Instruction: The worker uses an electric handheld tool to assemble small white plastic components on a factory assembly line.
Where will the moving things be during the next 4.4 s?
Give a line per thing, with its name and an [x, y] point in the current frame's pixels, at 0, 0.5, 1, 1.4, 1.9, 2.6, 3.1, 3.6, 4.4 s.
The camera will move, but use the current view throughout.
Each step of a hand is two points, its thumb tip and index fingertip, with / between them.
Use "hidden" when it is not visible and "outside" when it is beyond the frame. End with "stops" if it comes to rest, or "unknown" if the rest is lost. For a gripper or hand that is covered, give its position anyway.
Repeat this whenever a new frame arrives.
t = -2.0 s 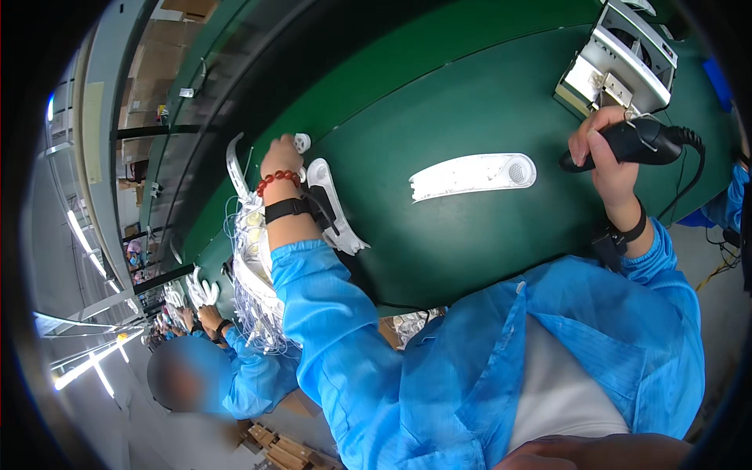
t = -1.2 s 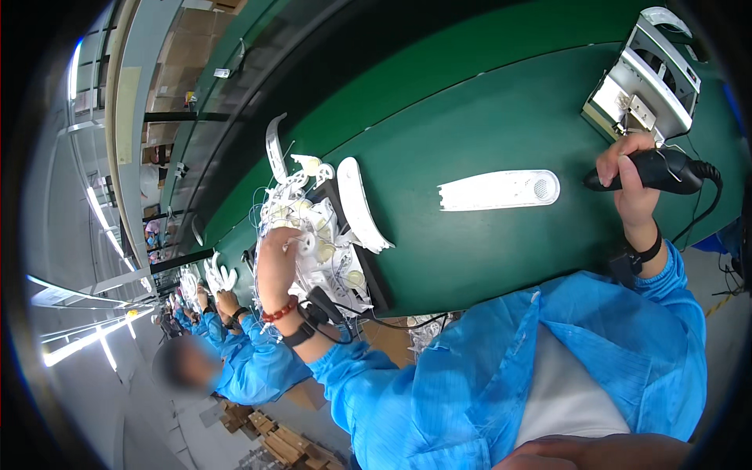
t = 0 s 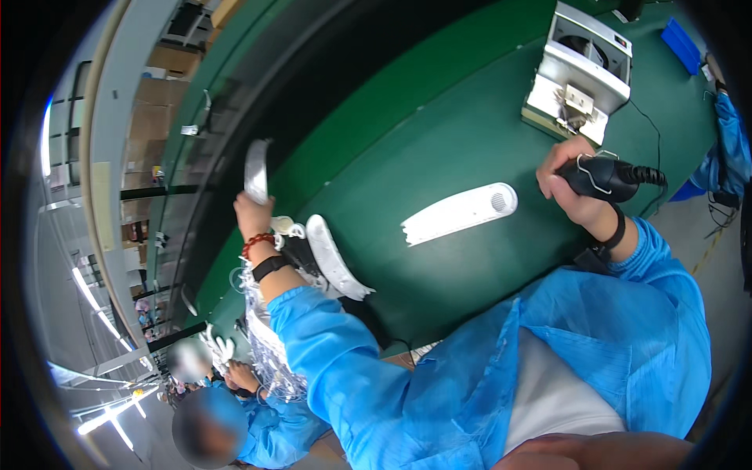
black electric screwdriver: [599, 179] [608, 185] [586, 216] [493, 262] [499, 223] [509, 203] [520, 178] [574, 127] [541, 175]
white curved shell with round grille: [459, 213] [459, 213] [459, 213] [459, 213] [452, 219] [477, 212] [477, 214] [408, 205] [323, 253]
white curved shell with slots: [256, 173] [380, 153] [431, 264] [426, 258] [445, 232] [473, 219] [484, 215] [421, 211] [347, 258]
left hand: [272, 197]/[247, 191] [351, 205]/[322, 177] [421, 251]/[432, 228] [465, 232]/[474, 216] [469, 252]/[457, 229] [480, 239]/[460, 195] [471, 250]/[434, 216] [411, 242]/[372, 221] [343, 259]/[303, 252]
right hand: [545, 182]/[558, 165] [553, 185]/[566, 172] [531, 218]/[539, 198] [503, 252]/[481, 215] [520, 229]/[498, 187] [522, 217]/[505, 181] [535, 189]/[526, 162] [530, 149]/[527, 130] [514, 194]/[511, 166]

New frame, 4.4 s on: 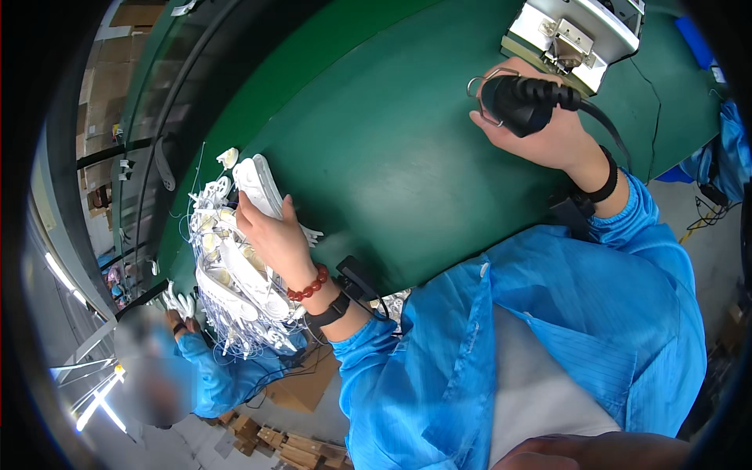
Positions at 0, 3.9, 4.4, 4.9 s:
white curved shell with round grille: [263, 194] [308, 155] [278, 168] hidden
white curved shell with slots: [263, 194] [302, 160] [270, 178] hidden
white curved plastic shell: [255, 194] [298, 164] [264, 184] hidden
left hand: [284, 199]/[240, 193] [324, 197]/[270, 178] [298, 220]/[251, 220] unknown

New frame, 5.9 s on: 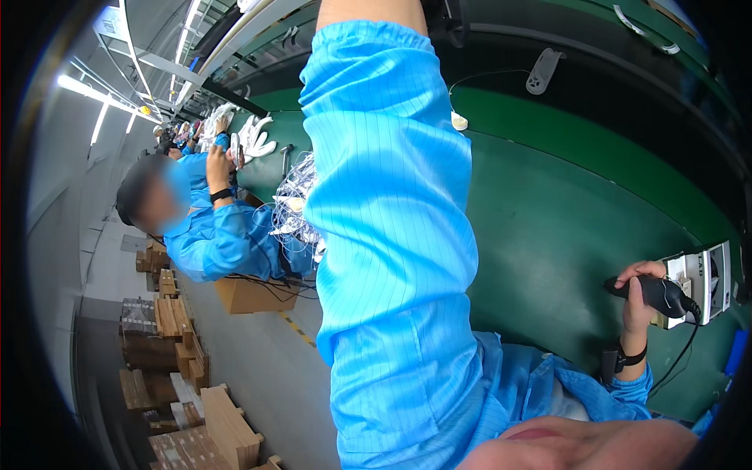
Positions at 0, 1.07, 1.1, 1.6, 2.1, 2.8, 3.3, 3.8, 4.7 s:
black electric screwdriver: [658, 295] [656, 306] [657, 308] [659, 313] [659, 321] [665, 310] [661, 329] [662, 322] [663, 311]
white housing with wheel and wire: [543, 70] [576, 75] [579, 76] [584, 80] [591, 80] [588, 113] [606, 143] [634, 193] [634, 198]
left hand: outside [588, 117]/[569, 85] [588, 117]/[570, 85] [579, 101]/[569, 85] [583, 87]/[573, 70] [539, 54]/[523, 44] [423, 65]/[420, 52] [356, 79]/[361, 65] [356, 91]/[365, 89]
right hand: [631, 278]/[641, 267] [627, 292]/[637, 282] [629, 293]/[639, 284] [629, 298]/[639, 288] [629, 307]/[639, 299] [634, 298]/[643, 288] [628, 339]/[641, 313] [637, 337]/[639, 308] [627, 338]/[634, 297]

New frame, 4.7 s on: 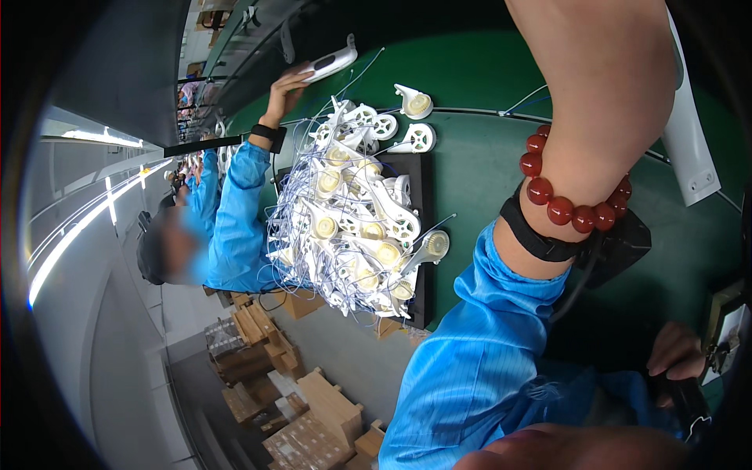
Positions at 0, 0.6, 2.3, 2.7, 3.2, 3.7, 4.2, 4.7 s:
black electric screwdriver: [689, 405] [672, 422] hidden hidden hidden hidden hidden hidden
white housing with wheel and wire: [689, 135] [722, 135] [624, 333] [625, 333] [628, 333] [645, 338] [642, 342] [643, 334]
left hand: [303, 87]/[311, 82] outside [608, 336]/[641, 311] [607, 341]/[639, 311] [608, 345]/[640, 313] [629, 352]/[654, 319] [627, 356]/[653, 323] [624, 354]/[654, 340]

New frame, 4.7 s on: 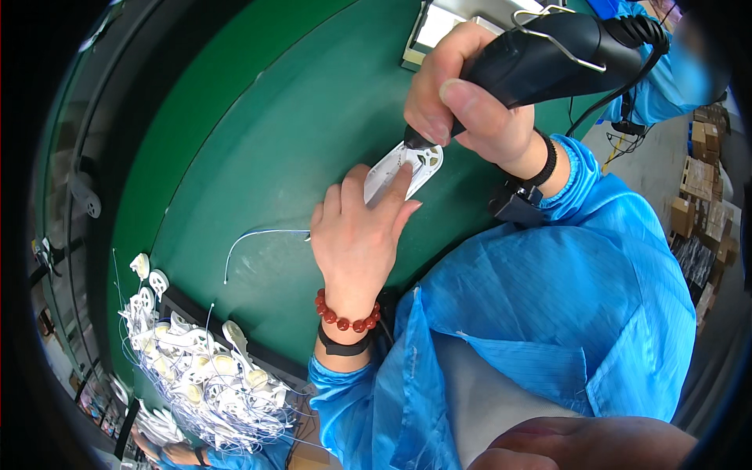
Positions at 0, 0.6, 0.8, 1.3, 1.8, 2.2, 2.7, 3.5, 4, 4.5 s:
black electric screwdriver: [535, 65] [520, 60] [528, 65] [662, 58] [643, 44] [635, 41] [639, 41] [587, 140] [570, 130] [577, 191]
left hand: [408, 207]/[404, 166] [407, 207]/[406, 169] [407, 208]/[403, 171] [406, 208]/[387, 179] stops
right hand: [453, 96]/[444, 87] [442, 98]/[434, 85] [432, 106]/[429, 90] [655, 42]/[628, 24] [604, 17]/[588, 16] [585, 11]/[577, 11] [594, 8]/[582, 12] [501, 166]/[498, 133] [496, 165]/[483, 128] [501, 223]/[504, 180]

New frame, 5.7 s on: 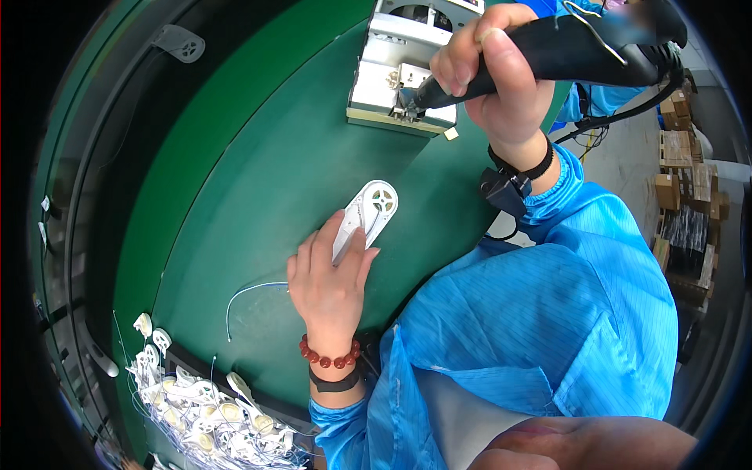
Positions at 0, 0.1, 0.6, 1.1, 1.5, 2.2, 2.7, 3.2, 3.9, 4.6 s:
black electric screwdriver: [552, 53] [548, 52] [544, 52] [536, 42] [520, 119] [471, 171] [477, 193] [473, 191] [408, 255] [371, 308]
white housing with wheel and wire: [362, 220] [362, 219] [362, 220] [362, 222] [366, 215] [356, 225] [357, 225] [350, 225] [179, 96] [259, 60]
white housing with wheel and wire: [102, 361] [102, 361] [102, 361] [102, 361] [102, 361] [102, 361] [102, 361] [102, 361] [102, 361] [97, 237]
left hand: [370, 255]/[358, 235] [369, 255]/[358, 234] [369, 256]/[357, 233] [362, 257]/[360, 236] [369, 252]/[359, 244] [369, 251]/[353, 254] [368, 251]/[354, 255] [367, 250]/[351, 251] [183, 144]/[167, 121] [115, 264]/[100, 267]
right hand: [495, 44]/[488, 40] [484, 43]/[483, 42] [480, 44]/[485, 35] [465, 33]/[472, 39] [480, 123]/[457, 109] [389, 222]/[384, 197] [390, 242]/[389, 208] [379, 248]/[381, 207] [354, 300]/[352, 278] [348, 326]/[335, 303]

